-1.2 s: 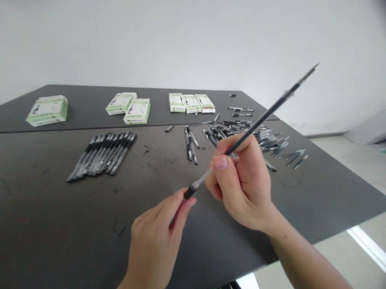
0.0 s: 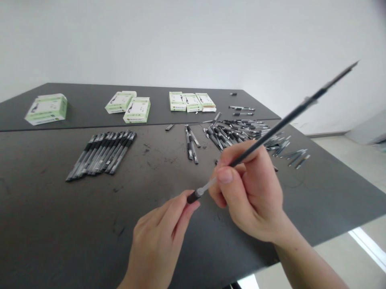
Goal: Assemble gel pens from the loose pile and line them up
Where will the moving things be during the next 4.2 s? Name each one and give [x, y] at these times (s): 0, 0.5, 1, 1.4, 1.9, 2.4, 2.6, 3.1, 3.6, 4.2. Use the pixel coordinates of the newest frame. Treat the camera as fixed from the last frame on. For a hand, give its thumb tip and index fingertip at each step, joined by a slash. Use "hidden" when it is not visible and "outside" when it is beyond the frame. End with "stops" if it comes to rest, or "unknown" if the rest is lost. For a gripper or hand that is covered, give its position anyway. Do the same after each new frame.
clear gel pen barrel with black grip: [186, 204] [181, 204] [182, 200] [182, 203] [183, 206] [180, 202] [163, 200] [164, 203] [169, 202] [179, 207]
black ink refill: [268, 136] [205, 162] [223, 160] [195, 191] hidden hidden hidden hidden hidden hidden
small silver pen tip cone: hidden hidden hidden hidden hidden hidden hidden [205, 132] [203, 135] [217, 172]
left hand: [194, 206]/[195, 197] [189, 203]/[192, 195] [184, 205]/[189, 197] [183, 206]/[190, 202] [183, 212]/[188, 204] [179, 210]/[182, 201] [165, 207]/[169, 199] [163, 210]/[168, 200] [167, 211]/[169, 200] [176, 215]/[180, 201]
right hand: [213, 172]/[216, 172] [190, 189]/[193, 187] [218, 158]/[196, 157] [229, 161]/[208, 163] [217, 173]/[210, 182] [236, 154]/[224, 163] [215, 132]/[216, 132] [208, 136]/[209, 134] [204, 135]/[205, 134] [218, 176]/[214, 178]

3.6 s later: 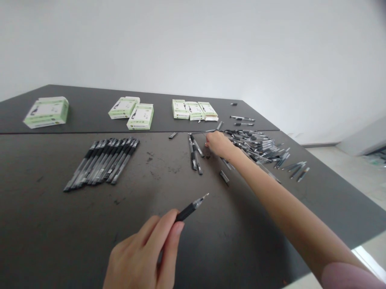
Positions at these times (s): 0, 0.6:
clear gel pen barrel with black grip: [179, 218] [189, 224]
small silver pen tip cone: [206, 144] [225, 184]
left hand: [178, 228]/[178, 215] [187, 233]/[189, 216]
right hand: [208, 145]/[208, 143] [226, 189]/[221, 190]

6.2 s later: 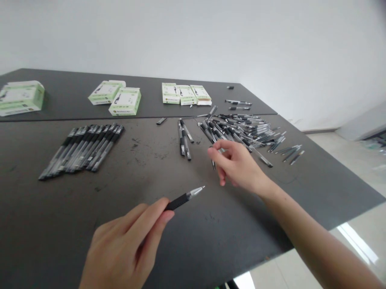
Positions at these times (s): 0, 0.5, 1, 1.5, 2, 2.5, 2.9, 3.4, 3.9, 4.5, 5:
clear gel pen barrel with black grip: [167, 208] [173, 203] [175, 201] [176, 200] [176, 201] [179, 204] [191, 213] [190, 216] [169, 206] [162, 169] [116, 147]
small silver pen tip cone: [195, 192] [201, 185] [204, 182] [203, 181] [203, 184] [207, 188] [219, 202] [217, 206] [192, 185] hidden hidden
clear pen cap with black clip: [213, 159] [219, 163] [214, 167] [220, 167] [214, 172] [215, 183] [224, 201] [219, 205] [197, 180] [184, 128] hidden
left hand: [167, 216]/[170, 204] [176, 209]/[176, 201] [178, 206]/[177, 197] [179, 205]/[178, 196] [178, 207]/[179, 198] [177, 214]/[179, 200] [189, 222]/[191, 211] [187, 221]/[191, 214] [171, 212]/[177, 206] [133, 225]/[137, 210] [134, 248]/[134, 244]
right hand: [209, 150]/[208, 159] [223, 152]/[209, 159] [220, 159]/[209, 168] [227, 157]/[214, 166] [222, 164]/[208, 173] [238, 182]/[204, 173] [274, 158]/[200, 146] [246, 167]/[196, 148] [275, 152]/[240, 145] [168, 129]/[175, 150] [119, 119]/[123, 135]

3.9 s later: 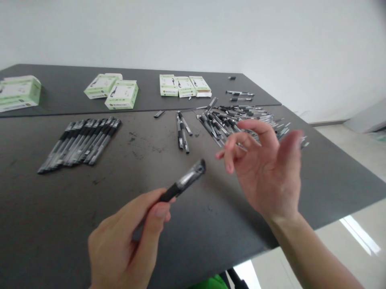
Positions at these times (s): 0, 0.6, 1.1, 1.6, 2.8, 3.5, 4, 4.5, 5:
clear gel pen barrel with black grip: [164, 198] [151, 161] [111, 141] [104, 144] [107, 142] stops
clear pen cap with black clip: [193, 173] [177, 117] hidden hidden hidden hidden hidden hidden hidden
clear gel pen barrel with black grip: [185, 140] [185, 140] [185, 140] [185, 140] [184, 138] [198, 145] [177, 186] [163, 190] [164, 193]
left hand: [165, 204]/[172, 199] [125, 217]/[131, 202] [126, 239]/[125, 235] [124, 248]/[123, 246] [126, 222]/[127, 217] [154, 190]/[154, 182] [190, 186]/[197, 179] [172, 186]/[178, 179] [174, 192]/[182, 185]
right hand: [276, 140]/[237, 134] [160, 118]/[169, 141] [115, 112]/[121, 128] [104, 117]/[119, 129] [179, 147]/[189, 151] [203, 165]/[205, 170] [195, 221]/[198, 209] [206, 125]/[205, 125] [207, 125]/[209, 125]

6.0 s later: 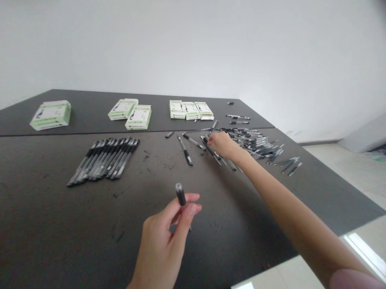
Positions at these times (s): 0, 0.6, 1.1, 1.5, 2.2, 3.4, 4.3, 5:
clear gel pen barrel with black grip: [184, 206] [184, 207] [184, 206] [185, 206] [185, 206] [187, 206] [191, 207] [192, 207]
black ink refill: hidden hidden hidden hidden hidden [212, 149] [237, 148] [235, 153]
left hand: [192, 205]/[196, 200] [192, 205]/[197, 200] [193, 204]/[197, 200] [194, 205]/[198, 202] [193, 204]/[199, 202] [195, 206]/[201, 202] [200, 208]/[202, 201] [201, 208]/[202, 200]
right hand: [209, 143]/[210, 145] [207, 145]/[208, 144] [205, 143]/[206, 145] [209, 145]/[209, 142] [207, 141]/[208, 141] [202, 148]/[205, 144] [229, 147]/[229, 149] [231, 145]/[229, 150]

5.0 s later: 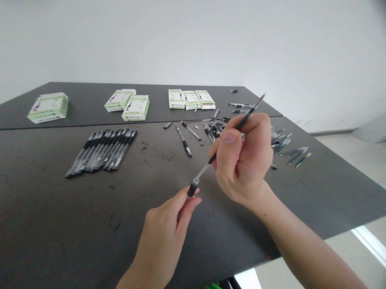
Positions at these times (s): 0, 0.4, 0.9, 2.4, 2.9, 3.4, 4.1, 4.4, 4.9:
clear gel pen barrel with black grip: [187, 199] [187, 198] [186, 200] [182, 196] [183, 198] [184, 200] [187, 196] [192, 198] [195, 200]
black ink refill: [230, 139] [261, 130] [209, 152] [191, 187] [192, 190] [194, 192] [196, 190] [200, 194] [203, 196]
small silver pen tip cone: [197, 127] [197, 127] [197, 127] [197, 127] [197, 127] [182, 112] [234, 181] [222, 183] [221, 191]
left hand: [196, 200]/[198, 192] [195, 201]/[196, 192] [193, 201]/[197, 193] [182, 204]/[185, 193] unknown
right hand: [225, 129]/[223, 135] [261, 121]/[251, 131] [205, 148]/[203, 154] [222, 116]/[218, 119] [197, 129]/[197, 124] [197, 129]/[196, 127] [226, 185]/[227, 181] [224, 187]/[220, 189] [232, 189]/[225, 194]

